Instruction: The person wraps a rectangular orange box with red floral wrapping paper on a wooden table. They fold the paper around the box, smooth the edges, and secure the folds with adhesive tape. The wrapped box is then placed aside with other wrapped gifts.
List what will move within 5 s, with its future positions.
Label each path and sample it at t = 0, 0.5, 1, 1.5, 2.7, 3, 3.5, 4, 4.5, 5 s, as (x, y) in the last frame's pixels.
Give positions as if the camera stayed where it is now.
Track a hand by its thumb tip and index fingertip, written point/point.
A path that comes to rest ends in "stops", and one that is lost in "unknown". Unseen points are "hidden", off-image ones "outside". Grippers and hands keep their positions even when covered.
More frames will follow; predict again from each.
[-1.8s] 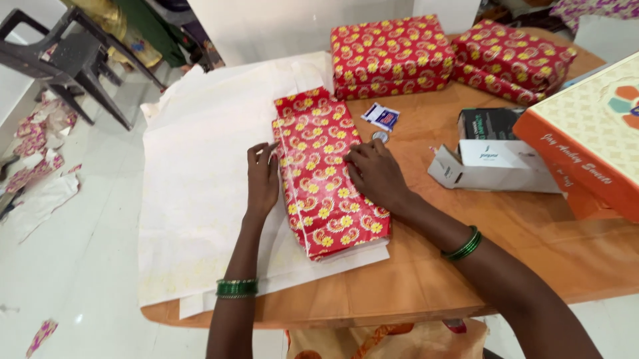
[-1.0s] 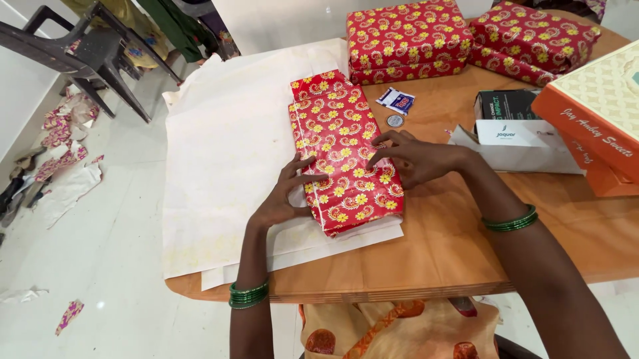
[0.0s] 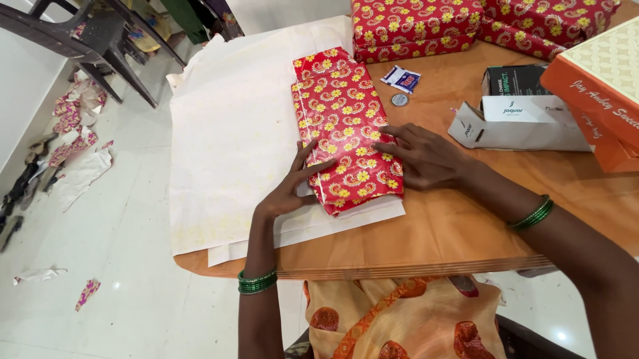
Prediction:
left hand: (323, 206)/(335, 162) (324, 203)/(333, 164) (324, 205)/(332, 166) (323, 204)/(331, 167) (325, 195)/(331, 161) (325, 196)/(326, 152) (325, 195)/(334, 166) (318, 196)/(336, 164) (315, 198)/(338, 165) (321, 191)/(342, 162)
right hand: (399, 172)/(375, 144) (389, 201)/(376, 174) (345, 201)/(341, 194) (328, 215)/(323, 205) (418, 155)/(389, 148) (412, 166)/(398, 151) (402, 166)/(394, 156) (407, 172)/(395, 157) (394, 199)/(392, 173) (415, 171)/(398, 160)

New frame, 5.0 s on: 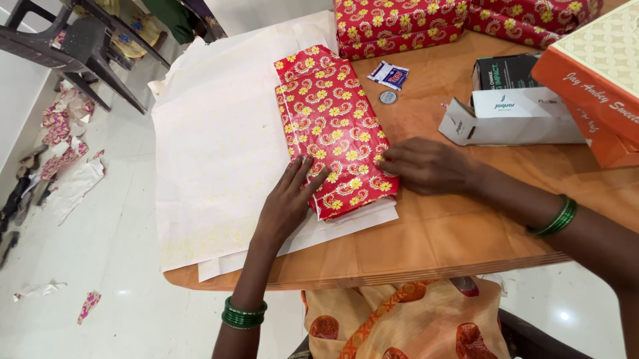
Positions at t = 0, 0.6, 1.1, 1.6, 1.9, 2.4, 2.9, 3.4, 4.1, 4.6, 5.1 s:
left hand: (309, 197)/(328, 168) (318, 206)/(335, 182) (314, 208)/(334, 183) (318, 206)/(329, 185) (317, 207)/(322, 191) (309, 206)/(321, 194) (317, 204)/(322, 194) (312, 205)/(304, 196) (313, 208)/(307, 188) (296, 200)/(303, 175) (302, 197)/(302, 180)
right hand: (403, 173)/(384, 163) (393, 188)/(383, 177) (396, 196)/(383, 200) (391, 193)/(384, 190) (394, 184)/(384, 174) (386, 182)/(372, 172) (391, 184)/(377, 179) (392, 187)/(382, 180) (388, 190)/(378, 178) (325, 214)/(305, 203) (326, 220)/(311, 207)

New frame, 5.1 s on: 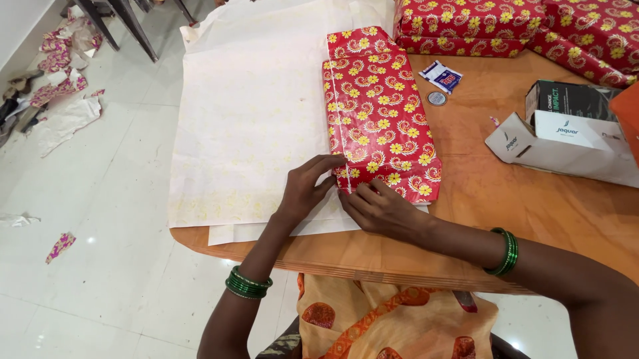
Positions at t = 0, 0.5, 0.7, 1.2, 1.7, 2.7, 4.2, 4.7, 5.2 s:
left hand: (336, 179)/(342, 161) (332, 181)/(346, 161) (334, 180)/(347, 161) (338, 180)/(345, 165) (329, 181)/(343, 162) (349, 192)/(356, 160) (347, 194)/(362, 168) (399, 158)/(390, 147) (416, 161)/(438, 147)
right hand: (358, 207)/(346, 191) (362, 201)/(353, 189) (361, 200)/(351, 185) (357, 197)/(350, 185) (355, 194)/(346, 182) (355, 194)/(350, 186) (454, 164)/(452, 153) (425, 178)/(443, 155) (430, 174)/(436, 162)

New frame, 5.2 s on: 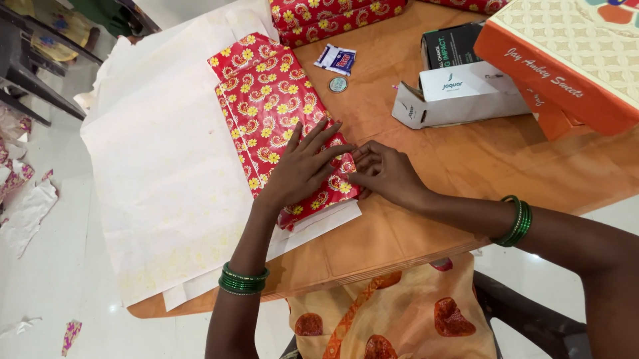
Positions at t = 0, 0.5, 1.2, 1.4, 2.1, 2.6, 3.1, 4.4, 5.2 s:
left hand: (334, 167)/(349, 147) (335, 168)/(346, 151) (249, 208)/(271, 181) (253, 213)/(273, 189) (275, 224)/(273, 207) (276, 212)/(272, 207) (273, 214)/(270, 200) (276, 195)/(268, 196) (273, 192)/(277, 185)
right hand: (350, 177)/(355, 160) (351, 172)/(355, 175) (363, 172)/(354, 163) (364, 182)/(349, 176) (356, 186)/(345, 178) (353, 183)/(338, 172) (350, 183)/(344, 174) (341, 166)/(335, 160) (335, 157)/(324, 147)

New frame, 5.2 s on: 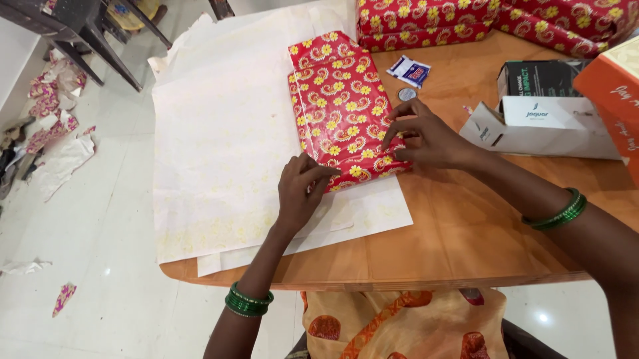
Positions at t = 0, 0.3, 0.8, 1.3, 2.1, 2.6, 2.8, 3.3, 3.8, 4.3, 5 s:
box in red floral wrapping paper: (345, 117) (345, 117) (340, 115) (343, 123) (336, 121) (335, 116) (341, 127) (341, 133) stops
left hand: (329, 177)/(336, 170) (329, 180)/(346, 174) (369, 171)/(347, 165) (368, 177)/(348, 119) (368, 171)/(345, 121) (366, 165)/(344, 115) (347, 132)/(316, 88) (302, 69)/(292, 77) (305, 78)/(298, 87) (313, 74)/(294, 62) (308, 74)/(301, 57)
right hand: (396, 157)/(387, 145) (394, 161)/(386, 154) (396, 160)/(383, 153) (362, 127)/(355, 111) (355, 54)/(361, 50) (347, 62)/(360, 51) (348, 61)/(363, 51) (353, 52)/(359, 55) (351, 57)/(361, 54) (354, 59)/(365, 54) (357, 55)/(353, 63)

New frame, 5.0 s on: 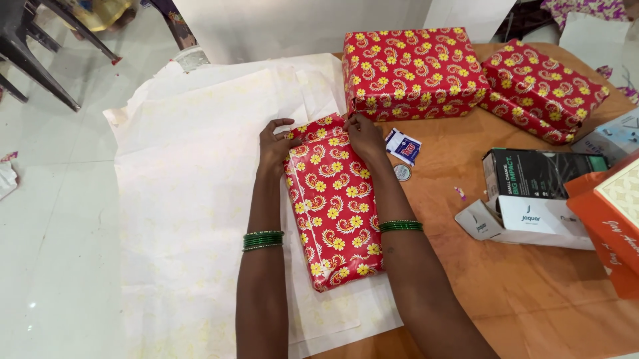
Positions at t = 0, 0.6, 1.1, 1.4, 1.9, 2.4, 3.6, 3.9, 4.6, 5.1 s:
left hand: (299, 142)/(291, 122) (297, 144)/(282, 148) (292, 144)/(286, 147) (290, 142)/(287, 143) (295, 145)/(292, 145) (293, 142)/(289, 143) (287, 143)/(295, 143) (282, 147)/(296, 143) (348, 191)/(348, 188) (373, 284)/(374, 260)
right hand: (351, 124)/(346, 128) (348, 125)/(342, 129) (345, 126)/(343, 130) (345, 123)/(343, 127) (348, 124)/(343, 126) (349, 125)/(351, 118) (333, 116)/(350, 134) (330, 132)/(343, 133) (333, 139)/(341, 129) (336, 138)/(340, 130)

